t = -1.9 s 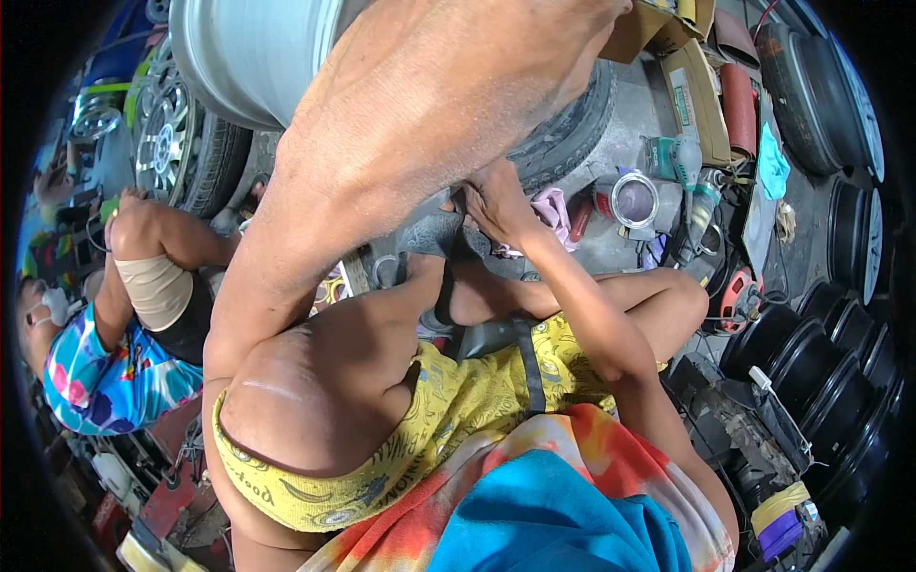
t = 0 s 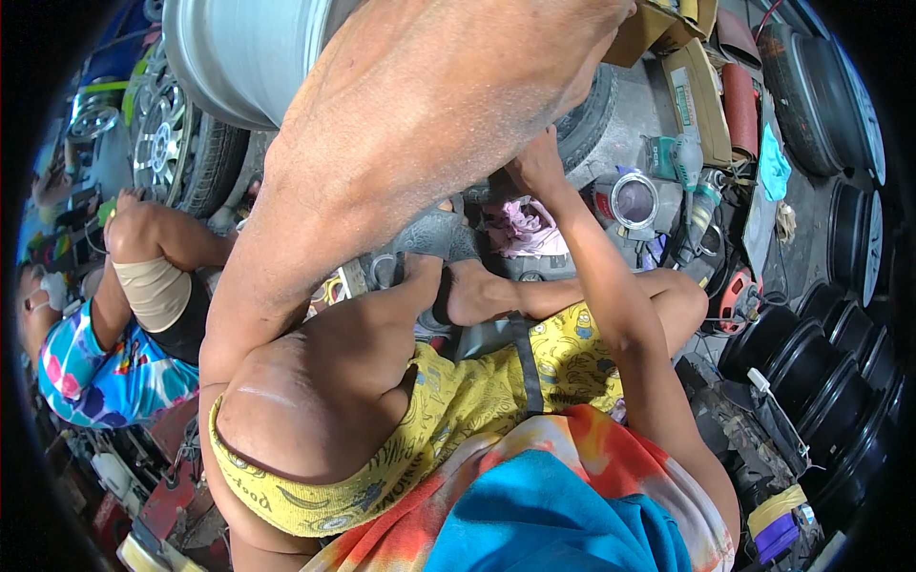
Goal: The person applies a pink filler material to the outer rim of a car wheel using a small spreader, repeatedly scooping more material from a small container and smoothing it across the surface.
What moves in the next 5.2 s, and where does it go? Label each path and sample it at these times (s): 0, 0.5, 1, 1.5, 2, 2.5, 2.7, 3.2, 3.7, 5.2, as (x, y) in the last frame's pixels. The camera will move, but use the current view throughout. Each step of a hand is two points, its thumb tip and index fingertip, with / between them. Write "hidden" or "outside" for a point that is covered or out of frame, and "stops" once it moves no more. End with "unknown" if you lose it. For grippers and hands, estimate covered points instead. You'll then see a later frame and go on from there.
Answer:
yellow cardboard mixing card: hidden hidden hidden (636, 126) (616, 106) (630, 110) (621, 108) (622, 112) (619, 113) (766, 308)
thin metal spreader blade: hidden hidden hidden (657, 62) (633, 40) (633, 42) (633, 43) (633, 45) (631, 46) (703, 253)
right hand: (505, 139)/(485, 126) (494, 146)/(475, 131) (507, 161)/(481, 142) (686, 223)/(691, 185) (607, 202)/(590, 175) (484, 161)/(462, 144) (479, 161)/(459, 146) (494, 156)/(477, 141) (476, 173)/(457, 157) (787, 216)/(779, 146)

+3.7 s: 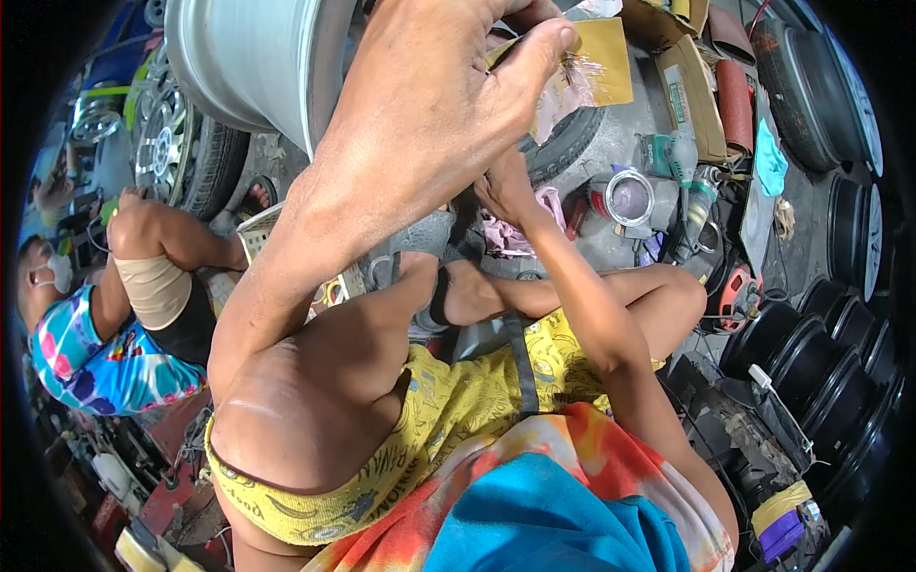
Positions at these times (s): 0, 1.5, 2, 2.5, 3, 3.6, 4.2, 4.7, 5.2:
yellow cardboard mixing card: (584, 70) (764, 274) (594, 187) (586, 201) stops
thin metal spreader blade: (594, 10) (695, 226) (694, 227) (651, 230) (641, 240) (652, 270) (666, 316) (635, 331) (603, 311)
pink rag: (515, 229) (515, 229) (515, 229) (542, 224) (550, 235) (573, 239) (593, 272) (562, 292) (566, 278)
left hand: (579, 23)/(555, 40) (804, 229)/(753, 201) (586, 166)/(583, 160) (540, 194)/(533, 184) (548, 211)/(539, 216) (548, 185)/(548, 202) (561, 250)/(576, 224) (563, 285)/(585, 253) (573, 282)/(573, 265)
right hand: (472, 165)/(453, 149) (780, 181)/(765, 110) (700, 231)/(718, 221) (632, 220)/(673, 202) (625, 233)/(656, 209) (591, 252)/(645, 212) (648, 320)/(702, 273) (613, 308)/(596, 266) (583, 284)/(565, 266)

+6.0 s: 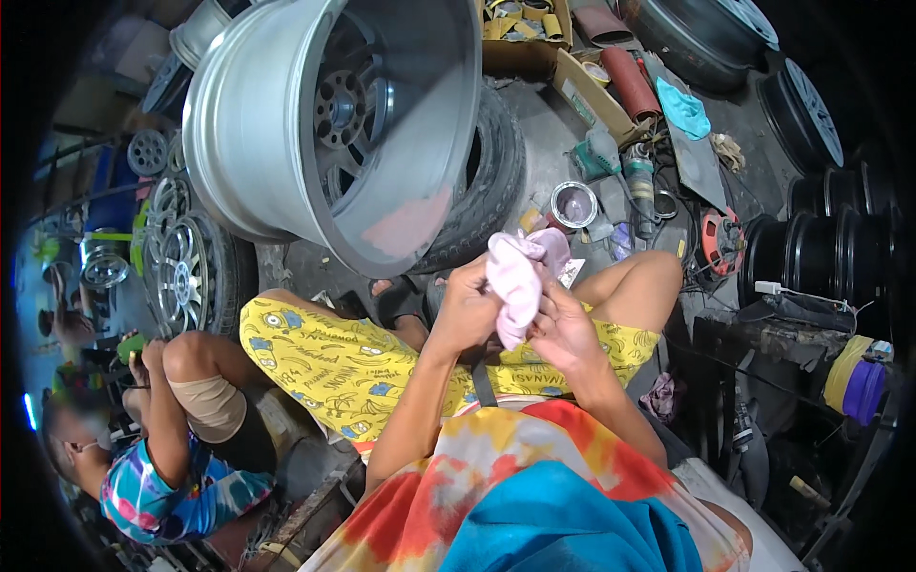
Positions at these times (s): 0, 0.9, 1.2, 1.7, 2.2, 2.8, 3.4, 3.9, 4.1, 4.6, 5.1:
thin metal spreader blade: (570, 273) (561, 271) (567, 270) (573, 268) (541, 293) (521, 259) hidden hidden hidden hidden (532, 295)
pink rag: (520, 277) (498, 278) (504, 271) (485, 272) (498, 267) (483, 255) (492, 266) (490, 263) (485, 268) (482, 268) (481, 259)
left hand: (518, 273)/(527, 261) (488, 268)/(500, 254) (497, 276)/(501, 257) (477, 249)/(489, 240) (493, 261)/(501, 247) (453, 245)/(468, 233) (491, 263)/(497, 266) (479, 260)/(488, 262) (476, 261)/(483, 264) (464, 252)/(475, 262) (466, 256)/(475, 265)
right hand: (545, 264)/(518, 255) (525, 272)/(497, 263) (528, 268)/(502, 261) (518, 266)/(499, 268) (528, 283)/(523, 278) (533, 255)/(526, 242) (511, 270)/(508, 264) (501, 277)/(511, 283) (497, 285)/(508, 292) (492, 297)/(507, 308) (541, 312)/(542, 335)

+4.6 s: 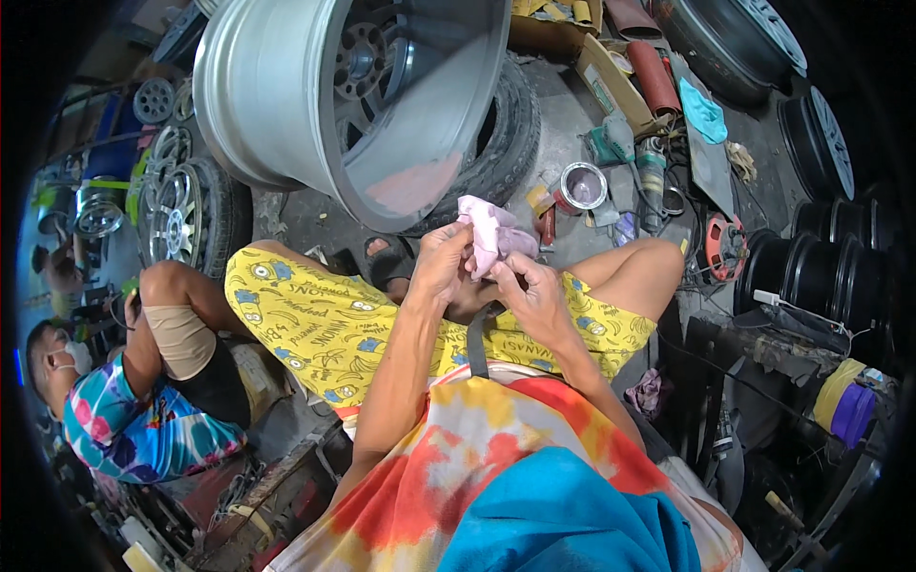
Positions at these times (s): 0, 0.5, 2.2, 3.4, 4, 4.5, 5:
yellow cardboard mixing card: (540, 197) (540, 197) (540, 197) (540, 197) (540, 197) (523, 205) (529, 204)
thin metal spreader blade: hidden (537, 268) (521, 230) (539, 211) (608, 215) (593, 178) (598, 181)
pink rag: (490, 233) (488, 226) (521, 249) stops
silver wheel rim with pink filler patch: (352, 80) (352, 80) (320, 83) (336, 86) (366, 81) stops
left hand: (473, 216)/(482, 228) (473, 222)/(481, 232) (185, 84)/(199, 104) (193, 72)/(192, 99) (543, 228)/(534, 228) (514, 216)/(518, 220) (515, 197)/(519, 206)
right hand: (496, 265)/(510, 278) (544, 286)/(543, 310) (526, 240)/(527, 248) (549, 226)/(545, 230) (617, 189)/(615, 191) (606, 186)/(601, 188) (608, 187)/(603, 188)

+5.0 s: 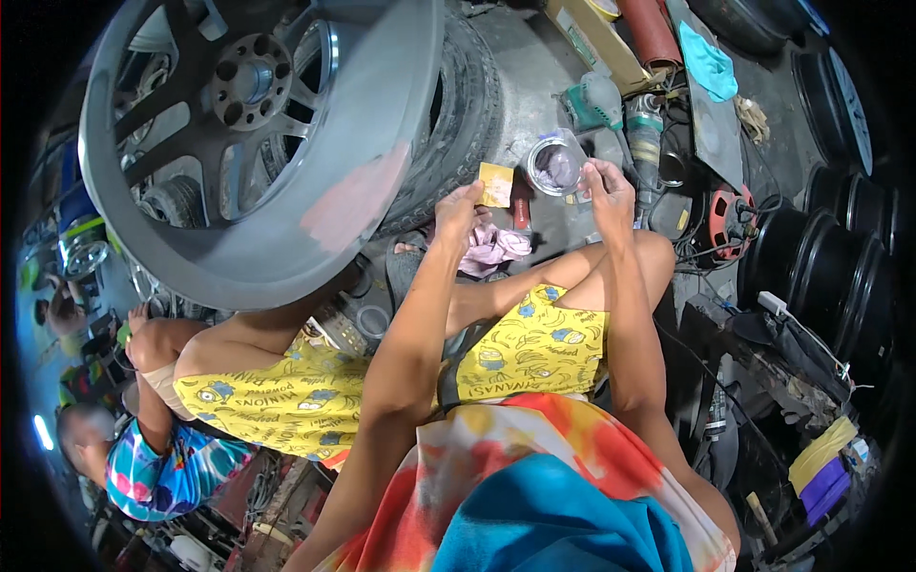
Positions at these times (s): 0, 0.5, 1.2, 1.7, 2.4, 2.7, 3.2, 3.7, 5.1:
yellow cardboard mixing card: (495, 184) (510, 188) (481, 192) (482, 199) (471, 202) (471, 206) (477, 214) (472, 221) (452, 215)
thin metal spreader blade: (575, 154) (556, 187) (509, 231) (517, 205) (523, 198) (518, 201) (518, 201) (501, 220) (502, 219)
left hand: (478, 177)/(486, 186) (490, 163)/(496, 174) (449, 168)/(468, 169) (455, 170)/(474, 172) (447, 170)/(461, 164) (445, 168)/(468, 168) (451, 175)/(472, 170) (447, 175)/(469, 173) (444, 170)/(449, 165)
right hand: (588, 163)/(583, 161) (577, 219)/(576, 188) (530, 256)/(524, 227) (539, 232)/(533, 200) (545, 225)/(543, 193) (544, 227)/(541, 195) (538, 232)/(530, 202) (532, 241)/(519, 215) (532, 241)/(521, 214)

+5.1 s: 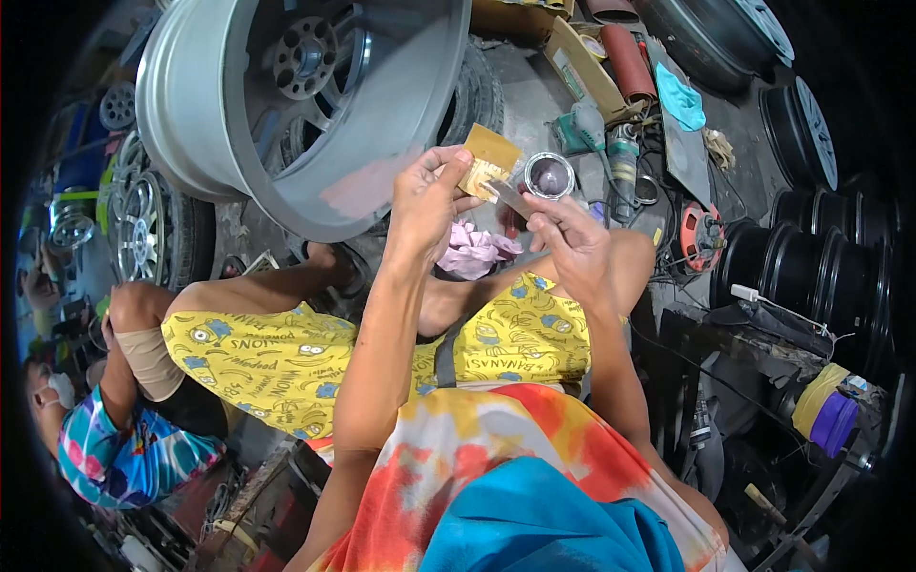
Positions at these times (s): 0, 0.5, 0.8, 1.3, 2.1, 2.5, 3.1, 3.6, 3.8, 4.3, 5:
yellow cardboard mixing card: (487, 162) (494, 209) (494, 187) stops
thin metal spreader blade: (510, 197) (540, 198) (563, 202) (546, 204) (539, 166) (492, 139) (504, 160) (552, 126) (549, 131) hidden hidden
pink rag: (475, 250) (475, 250) (481, 253) (489, 237) (469, 229) (475, 275) (479, 284) (455, 248) (433, 236) (442, 207) (444, 251)
left hand: (466, 150)/(468, 150) (479, 189)/(479, 191) (466, 212)/(462, 213) (472, 226)/(467, 230) (451, 228)/(462, 238) (490, 307)/(477, 322) (465, 276)/(465, 288) (486, 258)/(473, 244) (434, 231)/(445, 234) (448, 256)/(449, 238) (461, 313)/(467, 314)
right hand: (535, 218)/(527, 193) (552, 222)/(549, 199) (563, 221)/(559, 221) (550, 222)/(549, 224) (541, 169)/(537, 170) (495, 158)/(494, 163) (504, 183)/(499, 187) (551, 152)/(538, 153) (552, 156)/(546, 156) (483, 269)/(487, 266) (487, 318)/(498, 313)

